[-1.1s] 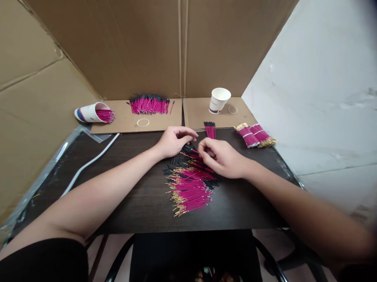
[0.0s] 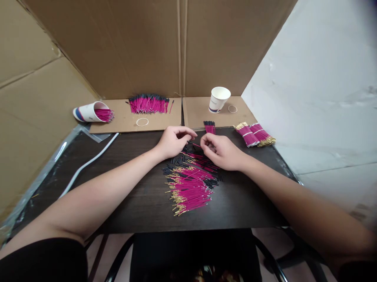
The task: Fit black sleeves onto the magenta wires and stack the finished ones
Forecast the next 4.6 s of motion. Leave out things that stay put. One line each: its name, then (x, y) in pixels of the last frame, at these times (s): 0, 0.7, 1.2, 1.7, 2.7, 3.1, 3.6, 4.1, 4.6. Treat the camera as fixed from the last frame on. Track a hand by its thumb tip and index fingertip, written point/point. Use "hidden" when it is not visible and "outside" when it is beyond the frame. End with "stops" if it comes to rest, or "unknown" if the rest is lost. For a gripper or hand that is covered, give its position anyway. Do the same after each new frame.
magenta wire: (197, 146) (198, 144) (218, 125) (218, 127) hidden hidden hidden hidden hidden
magenta wire: hidden hidden hidden hidden hidden hidden (188, 156) (201, 132) (201, 132)
right hand: (203, 148)/(204, 150) (203, 148)/(205, 149) (223, 129)/(222, 131) (223, 131)/(224, 134) (211, 139)/(210, 140) (196, 174)/(195, 174) (196, 166)/(196, 170) (210, 133)/(206, 135) (213, 131)/(211, 135)

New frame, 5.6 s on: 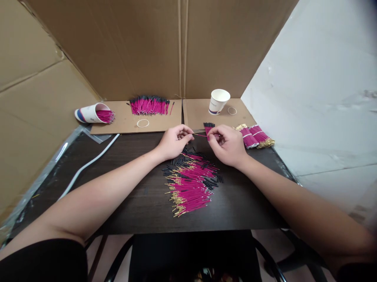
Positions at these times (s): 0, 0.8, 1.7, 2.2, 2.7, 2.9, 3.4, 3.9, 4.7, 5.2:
magenta wire: (201, 136) (201, 136) (201, 136) (200, 136) (200, 136) (200, 136) (201, 137) (215, 129) (218, 130) (216, 133)
right hand: (212, 136)/(210, 140) (208, 133)/(208, 138) (207, 134)/(206, 138) (206, 136)/(205, 138) (206, 137)/(206, 139) (206, 136)/(206, 139) (207, 137)/(208, 139) (217, 130)/(218, 133) (219, 135)/(223, 138) (219, 136)/(220, 137)

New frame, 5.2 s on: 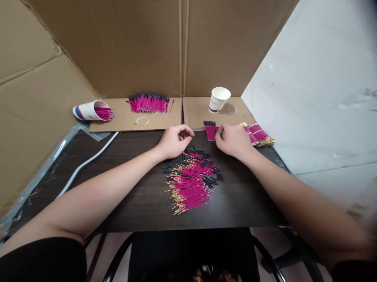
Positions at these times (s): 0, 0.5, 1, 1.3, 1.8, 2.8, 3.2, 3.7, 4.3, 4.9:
magenta wire: hidden hidden hidden hidden hidden (193, 160) (195, 143) (201, 141) (198, 149) (201, 136)
left hand: (190, 138)/(192, 137) (191, 139)/(193, 138) (191, 139)/(193, 138) (192, 139)/(193, 138) (191, 141)/(194, 139) (195, 148)/(196, 149) (195, 147)/(196, 148) (196, 148)/(195, 147) (196, 145)/(194, 147) (195, 136)/(194, 137)
right hand: (219, 134)/(219, 135) (215, 137)/(217, 135) (214, 140)/(216, 134) (215, 140)/(216, 134) (211, 143)/(212, 138) (202, 172)/(205, 176) (206, 146)/(202, 145) (208, 142)/(207, 148) (204, 149)/(204, 154) (208, 139)/(210, 143)

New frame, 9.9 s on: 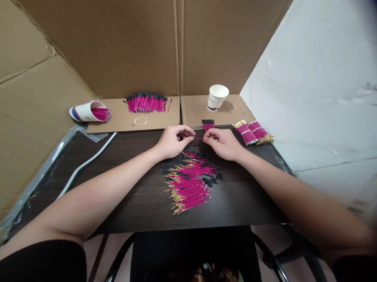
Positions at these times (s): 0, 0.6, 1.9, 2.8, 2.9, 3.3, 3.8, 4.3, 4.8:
magenta wire: (199, 139) (199, 139) (216, 129) (214, 130) hidden hidden hidden hidden hidden
magenta wire: hidden hidden hidden hidden hidden hidden hidden (197, 148) (205, 130)
left hand: (194, 139)/(195, 136) (194, 138)/(195, 135) (192, 140)/(193, 136) (192, 141)/(194, 139) (193, 142)/(194, 141) (193, 143)/(194, 144) stops
right hand: (205, 139)/(205, 144) (205, 139)/(205, 144) (217, 129)/(221, 135) (215, 130)/(216, 131) (212, 134)/(214, 134) (197, 165)/(199, 165) (195, 165)/(198, 168) (201, 146)/(202, 150) (204, 133)/(203, 130)

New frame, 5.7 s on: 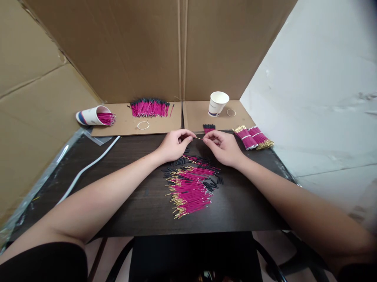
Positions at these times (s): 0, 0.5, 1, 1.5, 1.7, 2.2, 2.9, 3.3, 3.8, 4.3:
left hand: (192, 138)/(195, 139) (192, 139)/(196, 140) (193, 140)/(196, 140) (194, 142)/(198, 142) stops

